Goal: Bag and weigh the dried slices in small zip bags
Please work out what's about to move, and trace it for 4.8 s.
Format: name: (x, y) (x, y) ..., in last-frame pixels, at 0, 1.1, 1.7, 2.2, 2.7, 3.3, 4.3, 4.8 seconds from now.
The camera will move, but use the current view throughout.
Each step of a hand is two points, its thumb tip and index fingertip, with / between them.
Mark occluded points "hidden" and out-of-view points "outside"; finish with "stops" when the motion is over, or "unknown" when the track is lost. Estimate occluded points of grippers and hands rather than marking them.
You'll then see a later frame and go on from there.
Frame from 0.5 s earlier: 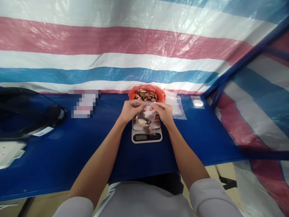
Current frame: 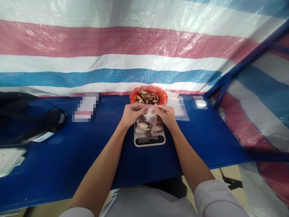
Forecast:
clear zip bag of dried slices: (146, 122) (149, 122) (149, 121) (144, 120) (123, 115) (119, 110) (118, 102) (118, 104)
left hand: (149, 108)/(147, 107) (145, 107)/(144, 109) (145, 106)/(144, 107) (141, 104)/(143, 108) (116, 100)/(119, 104) (110, 105)/(111, 102) (115, 109)/(117, 103) (115, 107)/(117, 103)
right hand: (153, 108)/(151, 110) (152, 107)/(152, 107) (155, 106)/(154, 108) (153, 105)/(151, 108) (129, 103)/(129, 102) (124, 96)/(122, 95) (120, 112)/(120, 108) (124, 111)/(123, 109)

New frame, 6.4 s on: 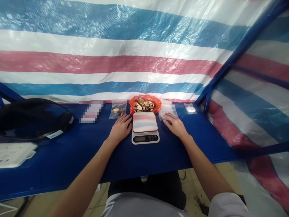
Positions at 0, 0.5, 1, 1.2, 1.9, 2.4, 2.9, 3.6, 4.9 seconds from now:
small clear zip bag: (168, 110) (168, 110) (168, 110) (166, 111) (150, 115) (147, 112) (140, 111) (138, 114) (136, 115)
left hand: (131, 124)/(133, 118) (131, 124)/(132, 119) (131, 124)/(132, 119) (130, 123)/(131, 119) (144, 108)/(145, 107) (142, 107)/(144, 103) (136, 102)/(136, 101) (138, 106)/(138, 105) (138, 102)/(137, 109)
right hand: (164, 120)/(162, 116) (165, 122)/(163, 116) (167, 118)/(164, 117) (170, 114)/(167, 114) (156, 104)/(151, 105) (155, 100)/(151, 103) (149, 101)/(145, 102) (141, 102)/(140, 102) (139, 107)/(138, 108)

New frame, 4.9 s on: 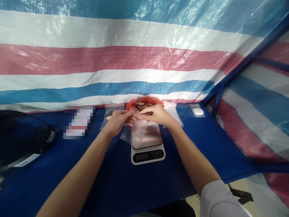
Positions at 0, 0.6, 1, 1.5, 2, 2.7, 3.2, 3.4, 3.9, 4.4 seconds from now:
small clear zip bag: (136, 127) (135, 129) (135, 126) (138, 123) (142, 122) (139, 124) (139, 121) (134, 116) (121, 116) (123, 116)
left hand: (138, 111)/(136, 118) (142, 113)/(140, 119) (140, 115)/(136, 120) (142, 117)/(140, 107) (150, 126)/(138, 102) (147, 122)/(142, 108) (147, 121)/(143, 106) (141, 115)/(137, 104) (130, 110)/(126, 101) (131, 112)/(129, 104)
right hand: (139, 117)/(138, 117) (139, 117)/(142, 121) (141, 116)/(145, 119) (145, 115)/(148, 119) (143, 114)/(145, 117) (138, 119)/(141, 122) (142, 114)/(141, 114) (149, 107)/(148, 106) (141, 110)/(139, 109) (139, 111)/(139, 107)

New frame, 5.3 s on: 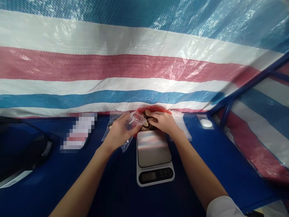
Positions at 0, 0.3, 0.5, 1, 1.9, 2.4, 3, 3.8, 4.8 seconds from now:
small clear zip bag: (132, 128) (134, 128) (135, 129) (138, 133) (141, 135) (140, 134) (135, 135) (130, 134) (132, 138)
pinch of dried slices: hidden (154, 118) (157, 116) (151, 120) (145, 125) (142, 125) hidden hidden hidden
left hand: (141, 125)/(140, 117) (143, 126)/(142, 117) (144, 127)/(143, 118) (150, 132)/(149, 118) (151, 132)/(150, 121) (151, 130)/(145, 113) (146, 126)/(141, 112) (143, 124)/(134, 111) (146, 128)/(140, 112)
right hand: (151, 119)/(147, 114) (152, 116)/(152, 118) (155, 115)/(153, 114) (152, 120)/(149, 116) (147, 128)/(143, 120) (145, 126)/(141, 120) (155, 119)/(152, 116) (149, 121)/(149, 120) (149, 120)/(147, 112)

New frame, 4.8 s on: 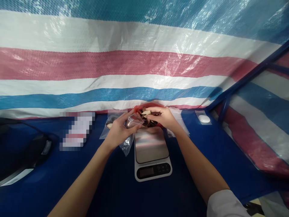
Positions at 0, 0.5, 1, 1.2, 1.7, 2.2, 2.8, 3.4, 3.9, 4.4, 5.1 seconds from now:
small clear zip bag: (129, 136) (132, 139) (131, 139) (129, 136) (125, 133) (126, 133) (126, 134) (128, 134) (132, 138) (133, 138) (138, 135)
pinch of dried slices: (147, 113) (141, 121) (137, 124) hidden hidden hidden hidden hidden hidden hidden hidden
pinch of dried slices: hidden hidden hidden hidden hidden hidden hidden (149, 113) (140, 122) hidden hidden
left hand: (142, 125)/(136, 109) (147, 130)/(144, 114) (148, 128)/(143, 116) (144, 125)/(141, 118) (139, 120)/(135, 114) (139, 121)/(135, 112) (139, 121)/(136, 112) (143, 124)/(138, 112) (149, 129)/(148, 118) (148, 128)/(145, 116) (138, 120)/(141, 117)
right hand: (146, 117)/(144, 110) (143, 124)/(139, 124) (142, 124)/(138, 121) (149, 119)/(145, 114) (146, 124)/(142, 124) (144, 123)/(142, 120) (144, 122)/(143, 119) (148, 117)/(146, 116) (144, 122)/(140, 123) unknown

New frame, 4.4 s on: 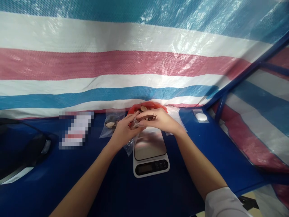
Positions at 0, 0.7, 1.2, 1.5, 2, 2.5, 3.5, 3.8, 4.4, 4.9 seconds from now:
small clear zip bag: (131, 136) (136, 133) (137, 133) (140, 134) (151, 135) (152, 133) (149, 130) (149, 130) (149, 130) (150, 133)
left hand: (146, 126)/(143, 115) (135, 118)/(139, 116) (139, 117)/(139, 119) (142, 116)/(141, 118) (146, 141)/(147, 129) (145, 141)/(146, 127) (130, 146)/(130, 135) (130, 146)/(130, 135) (129, 145)/(130, 135) (143, 141)/(144, 131)

